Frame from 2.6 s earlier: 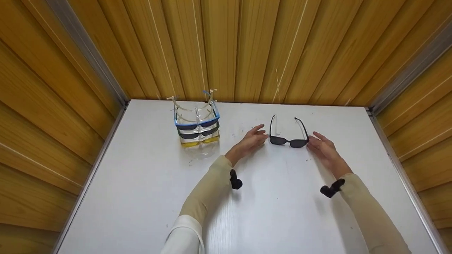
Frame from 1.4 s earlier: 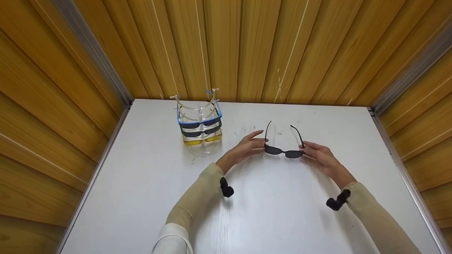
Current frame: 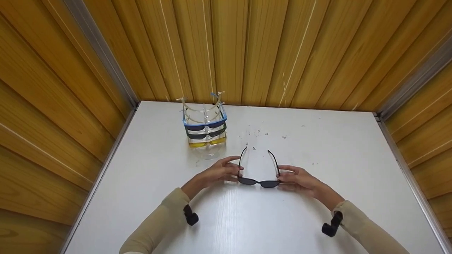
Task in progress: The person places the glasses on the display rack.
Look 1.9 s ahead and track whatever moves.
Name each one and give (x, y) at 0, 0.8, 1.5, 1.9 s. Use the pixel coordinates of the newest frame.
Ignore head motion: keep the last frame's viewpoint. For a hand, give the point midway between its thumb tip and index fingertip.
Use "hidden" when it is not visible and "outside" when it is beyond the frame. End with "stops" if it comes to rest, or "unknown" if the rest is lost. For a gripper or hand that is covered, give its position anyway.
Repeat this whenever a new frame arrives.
black sunglasses: (258, 182) (259, 181) (260, 171) (260, 164)
left hand: (243, 167) (243, 166) (242, 156) (241, 148)
right hand: (283, 175) (284, 174) (286, 163) (286, 156)

